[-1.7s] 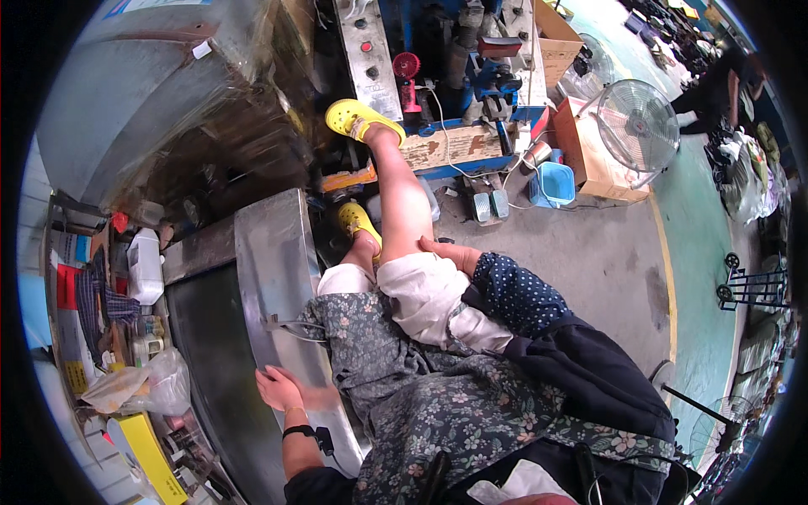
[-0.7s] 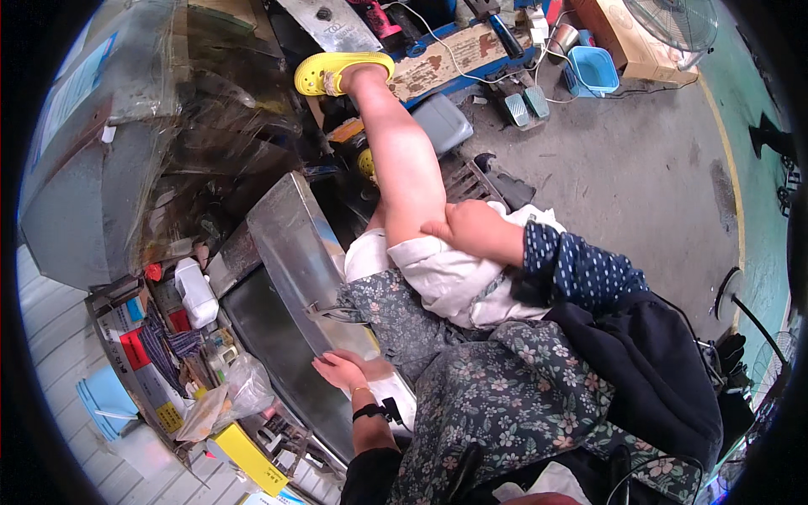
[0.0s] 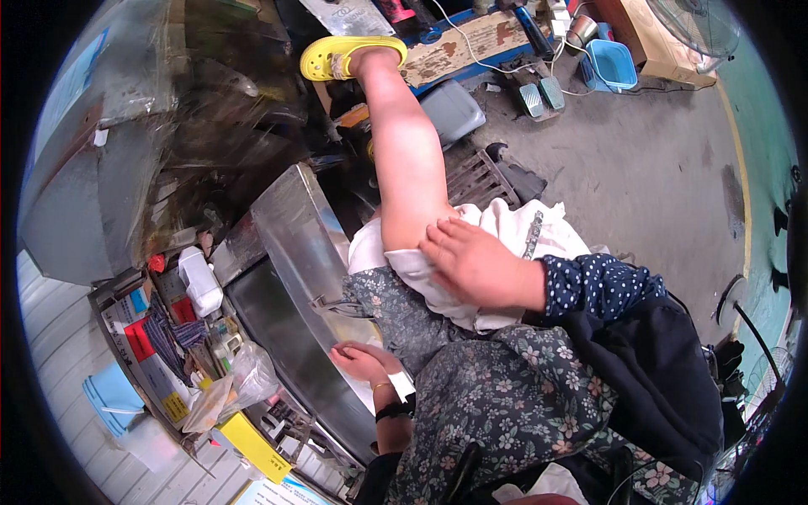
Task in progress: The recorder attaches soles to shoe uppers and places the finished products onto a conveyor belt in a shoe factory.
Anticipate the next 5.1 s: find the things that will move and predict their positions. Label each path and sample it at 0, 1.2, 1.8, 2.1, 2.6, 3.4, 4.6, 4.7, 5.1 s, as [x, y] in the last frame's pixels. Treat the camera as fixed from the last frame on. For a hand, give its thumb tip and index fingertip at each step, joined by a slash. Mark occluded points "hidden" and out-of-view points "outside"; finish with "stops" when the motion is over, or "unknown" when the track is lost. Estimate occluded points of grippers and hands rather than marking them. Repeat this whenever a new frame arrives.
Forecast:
dark brown shoe upper on last with white insole: hidden [408, 458] [396, 454] [338, 457] [385, 379] [396, 332] [371, 339] [373, 337] [380, 338]
left hand: [345, 351]/[332, 349] [357, 348]/[347, 345] [389, 425]/[373, 423] [379, 442]/[361, 441] [323, 312]/[324, 272] [362, 293]/[341, 281] [361, 312]/[349, 300] [379, 316]/[352, 308] [313, 296]/[333, 268]
right hand: [443, 275]/[430, 243] [430, 234]/[425, 221] [351, 245]/[337, 244] [328, 340]/[328, 321] [358, 327]/[338, 310] [405, 265]/[410, 271] [390, 312]/[376, 274] [396, 307]/[378, 273] [378, 276]/[381, 264]

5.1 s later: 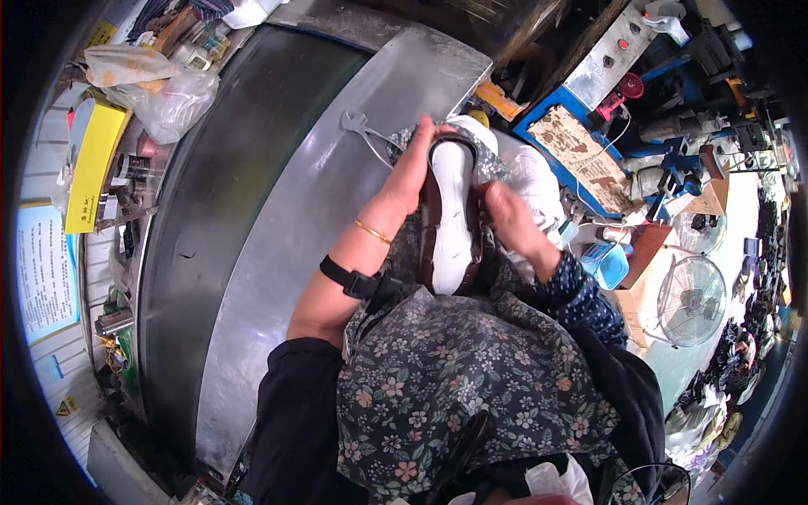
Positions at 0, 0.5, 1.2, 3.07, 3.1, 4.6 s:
left hand: [428, 122]/[457, 133] [459, 156]/[462, 143] [470, 202]/[459, 140] [380, 154]/[372, 129] [380, 154]/[372, 129] [275, 242]/[255, 232]
right hand: [486, 181]/[474, 176] [468, 146]/[452, 144] [469, 180]/[467, 142] [656, 390]/[607, 481] [668, 372]/[629, 466] [449, 213]/[449, 219]

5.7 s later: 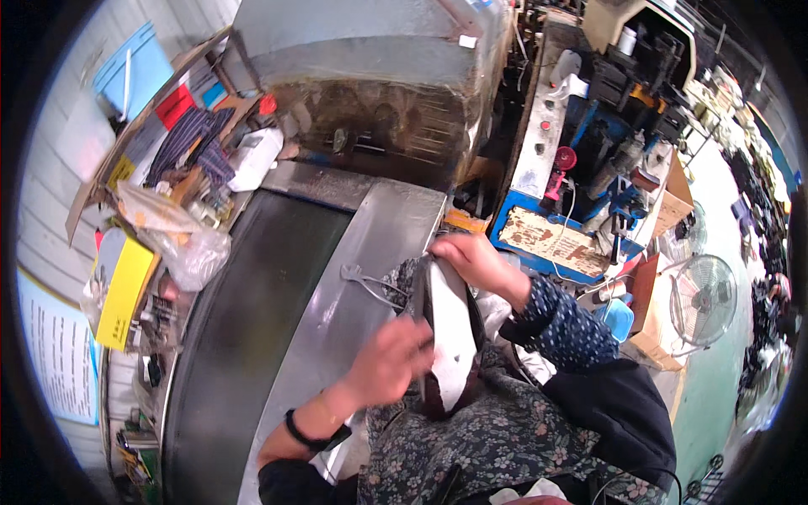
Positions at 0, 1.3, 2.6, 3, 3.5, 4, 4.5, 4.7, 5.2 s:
dark brown shoe upper on last with white insole: [447, 331] [451, 325] [437, 317] [419, 326] [432, 325] [439, 317] [443, 325] [445, 329] [503, 347]
left hand: [420, 360]/[440, 345] [443, 295]/[432, 275] [416, 313]/[408, 295] [399, 289]/[395, 294] [413, 262]/[433, 266] [440, 275]/[442, 265] [441, 282]/[435, 265] [445, 303]/[430, 266] [522, 341]/[533, 299]
right hand: [430, 253]/[428, 251] [461, 311]/[457, 310] [452, 322]/[461, 293] [432, 326]/[448, 293] [451, 259]/[435, 259] [444, 261]/[428, 261] [447, 278]/[436, 261] [444, 293]/[435, 268] [549, 320]/[531, 324]

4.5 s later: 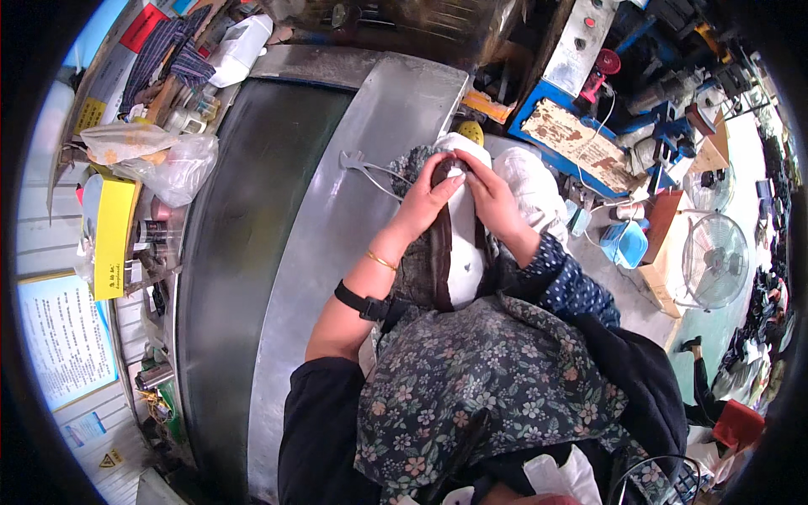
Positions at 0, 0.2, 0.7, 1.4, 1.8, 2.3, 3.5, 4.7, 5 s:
dark brown shoe upper on last with white insole: [460, 237] [459, 238] [527, 274] outside outside outside outside hidden hidden
left hand: [459, 178]/[451, 156] [462, 204]/[446, 157] [550, 269]/[568, 219] [447, 41]/[443, 37] [460, 44]/[457, 42] [461, 46]/[460, 45] [472, 64]/[474, 62] [483, 65]/[485, 60] [486, 59]/[484, 50]
right hand: [467, 174]/[454, 151] [462, 192]/[452, 160] [578, 244]/[556, 241] outside unknown

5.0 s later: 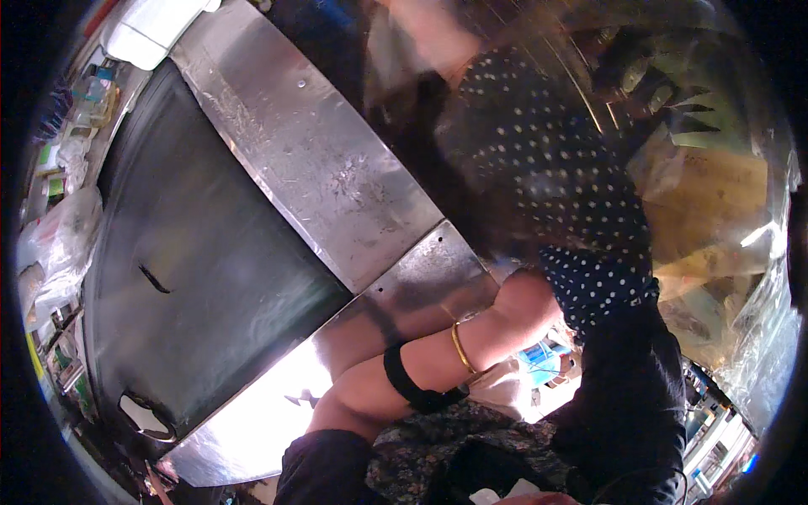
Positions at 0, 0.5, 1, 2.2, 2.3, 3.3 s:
left hand: [571, 299]/[580, 275] [546, 308]/[547, 293] [554, 308]/[553, 299] [514, 273]/[499, 266] [509, 275]/[494, 269] [522, 269]/[509, 261]

